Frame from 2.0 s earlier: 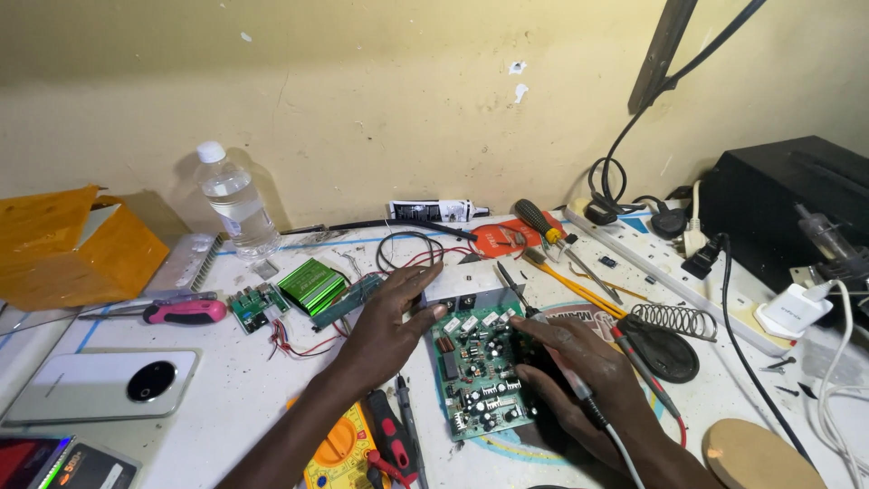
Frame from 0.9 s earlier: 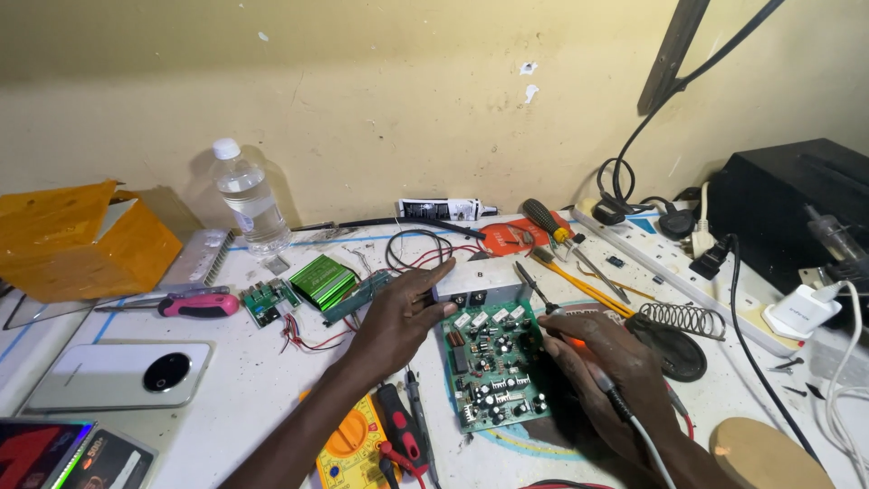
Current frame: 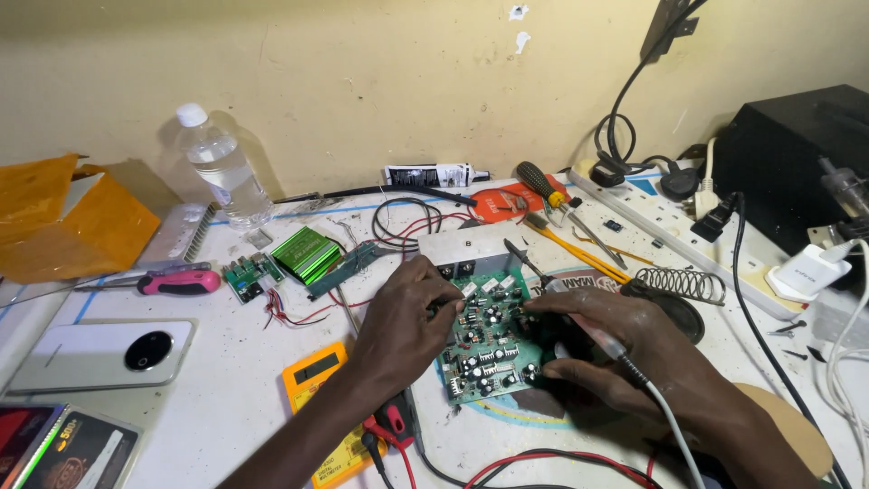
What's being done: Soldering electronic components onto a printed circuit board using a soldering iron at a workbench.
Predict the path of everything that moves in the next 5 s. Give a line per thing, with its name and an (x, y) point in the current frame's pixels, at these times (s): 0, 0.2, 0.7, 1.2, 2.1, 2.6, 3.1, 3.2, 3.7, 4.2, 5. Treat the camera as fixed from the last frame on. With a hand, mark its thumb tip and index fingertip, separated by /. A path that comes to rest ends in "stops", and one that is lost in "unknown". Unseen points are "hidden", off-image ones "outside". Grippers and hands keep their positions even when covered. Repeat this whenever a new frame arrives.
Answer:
green circuit board with aluminium heatsink: (492, 323) (492, 325) (490, 325) (491, 326) (540, 293) (468, 288) (469, 307) (479, 307) (518, 302) (509, 296) (508, 288)
soldering iron with translucent handle: (573, 312) (573, 313) (571, 316) (571, 312) (667, 259) (641, 272) (579, 297) (601, 290) (617, 276) (603, 279) (561, 312)
thin solder wire: hidden hidden hidden hidden hidden hidden hidden hidden (381, 235) (418, 213) (466, 266)
left hand: (457, 300)/(464, 301) (453, 299)/(462, 301) (426, 315)/(464, 310) (429, 318)/(465, 310) (491, 313)/(527, 294) (419, 242)/(424, 238) (409, 272)/(386, 319) (416, 295)/(391, 341) (386, 224)/(380, 240) (413, 213)/(415, 214) (460, 271)/(465, 268)
right hand: (542, 371)/(525, 308) (545, 370)/(524, 310) (540, 370)/(522, 312) (553, 394)/(527, 303) (644, 280)/(630, 225) (581, 323)/(597, 240) (544, 375)/(534, 291) (565, 344)/(561, 277) (590, 296)/(583, 264) (591, 311)/(559, 268) (535, 373)/(522, 315)

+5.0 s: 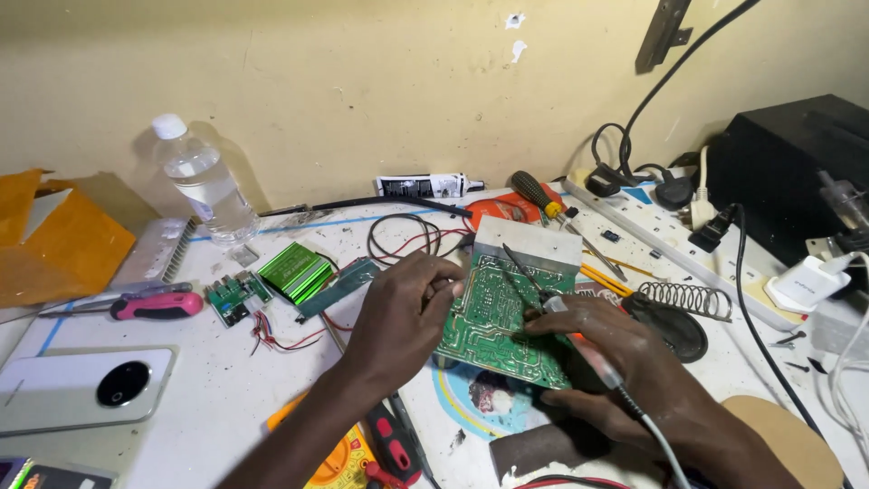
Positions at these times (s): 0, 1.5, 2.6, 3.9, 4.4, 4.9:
green circuit board with aluminium heatsink: (513, 307) (529, 319) stops
soldering iron with translucent handle: (566, 329) (612, 320) (619, 323) (636, 341) stops
thin solder wire: (464, 281) (488, 309) (490, 305) (505, 326) stops
left hand: (458, 286)/(463, 283) (475, 295)/(470, 300) (473, 290)/(468, 300) (493, 311)/(484, 323) (495, 308)/(479, 326) (497, 308)/(477, 330)
right hand: (541, 394)/(526, 333) (604, 319)/(595, 307) (611, 326)/(601, 307) (616, 337)/(611, 330) stops

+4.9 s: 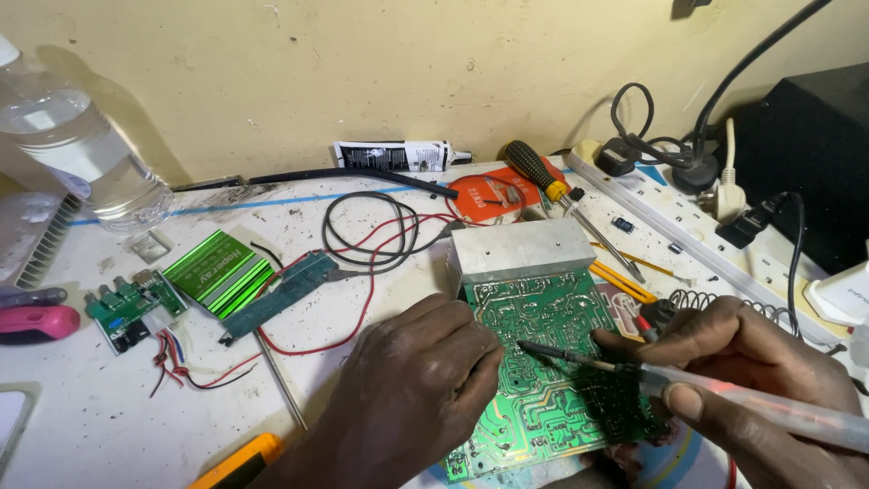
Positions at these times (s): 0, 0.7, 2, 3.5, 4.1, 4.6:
soldering iron with translucent handle: (686, 383) (673, 383) (667, 343) stops
white smartphone: (11, 427) (11, 427) outside outside outside outside
thin solder wire: (506, 346) (507, 343) (388, 358) stops
left hand: (502, 342)/(474, 375) (498, 352)/(493, 348) outside outside/(93, 288) outside/(104, 310) outside/(79, 330)
right hand: (663, 380)/(647, 363) (667, 388)/(652, 368) (661, 341)/(639, 332) stops

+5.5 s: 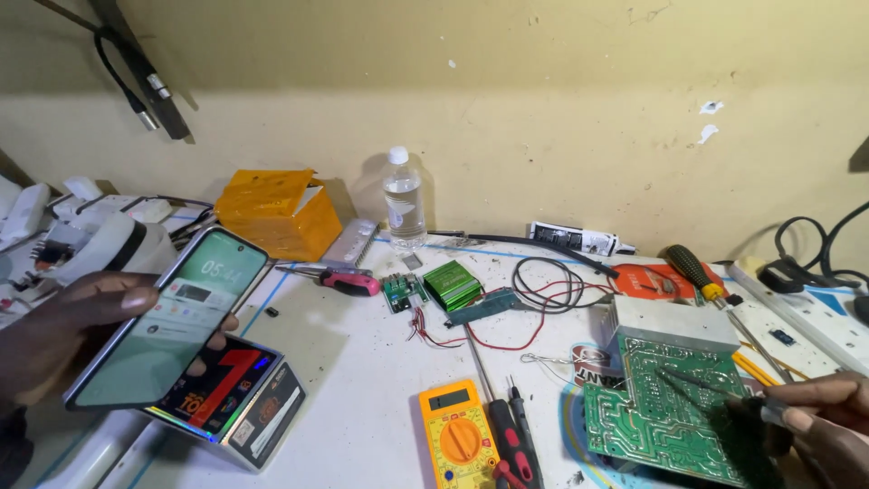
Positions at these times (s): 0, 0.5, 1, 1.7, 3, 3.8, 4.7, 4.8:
soldering iron with translucent handle: (781, 413) (785, 416) (780, 412) (793, 414) (792, 420) (804, 396) (806, 418) (804, 418)
white smartphone: (170, 322) (180, 368) (198, 374) (275, 300) hidden hidden hidden hidden
thin solder wire: (549, 363) (549, 363) (549, 363) (549, 363) (625, 347) (643, 355) (649, 367) (649, 368)
black box with red print and holographic edges: (221, 398) (221, 398) (221, 398) (306, 328) (411, 311) stops
left hand: (155, 299)/(216, 312) (167, 414)/(209, 327) (166, 439)/(232, 329) (296, 358)/(289, 220) (614, 341)/(615, 346) (637, 352)/(632, 352) (642, 361)/(630, 361) (642, 361)/(630, 361)
right hand: (781, 414)/(772, 398) (785, 416)/(777, 402) (781, 411)/(773, 397) (791, 408)/(775, 396) (784, 420)/(776, 406) (833, 388)/(811, 393) (809, 411)/(783, 403) (809, 411)/(782, 403)

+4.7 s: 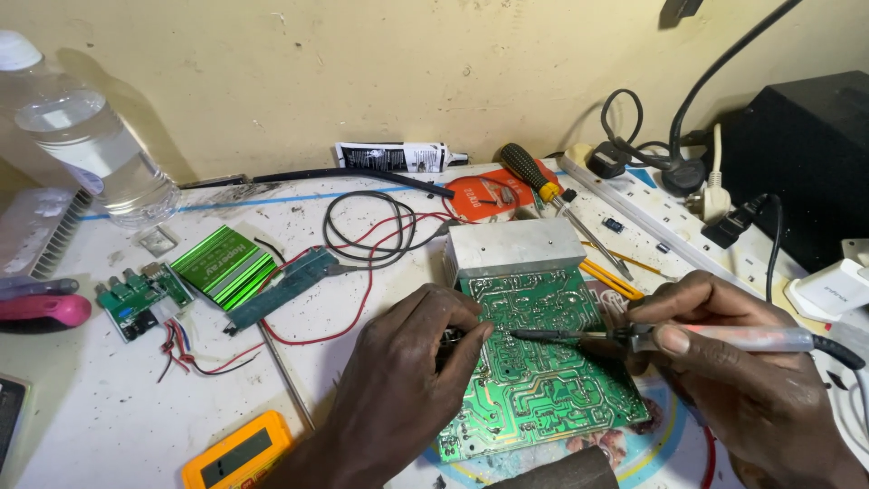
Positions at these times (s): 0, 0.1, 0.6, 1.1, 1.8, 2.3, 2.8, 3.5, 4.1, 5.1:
soldering iron with translucent handle: (660, 337) (660, 339) (659, 342) (659, 342) (664, 347) (665, 351) (663, 359) (660, 382) (667, 373) (659, 374)
right hand: (665, 331)/(636, 321) (666, 333)/(635, 324) (664, 336)/(634, 328) (662, 339)/(633, 327) (666, 340)/(638, 336) (663, 342)/(640, 345) (655, 351)/(635, 349) (638, 375)/(631, 369) (650, 363)/(636, 351) (645, 365)/(628, 355)

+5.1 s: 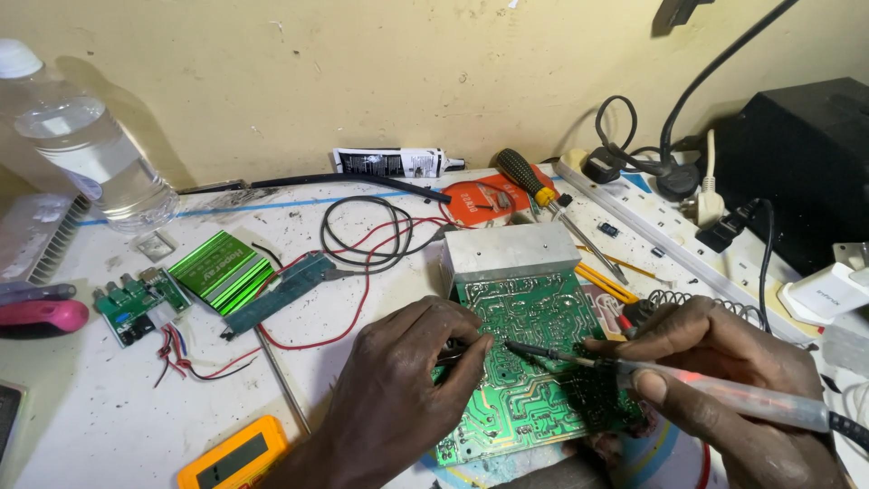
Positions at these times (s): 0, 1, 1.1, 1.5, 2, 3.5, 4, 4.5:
right hand: (641, 369)/(625, 360) (640, 377)/(622, 365) (635, 379)/(628, 372) (636, 381)/(627, 372) (632, 374)/(622, 370) (648, 376)/(639, 366) (644, 380)/(632, 374) (641, 399)/(630, 385)

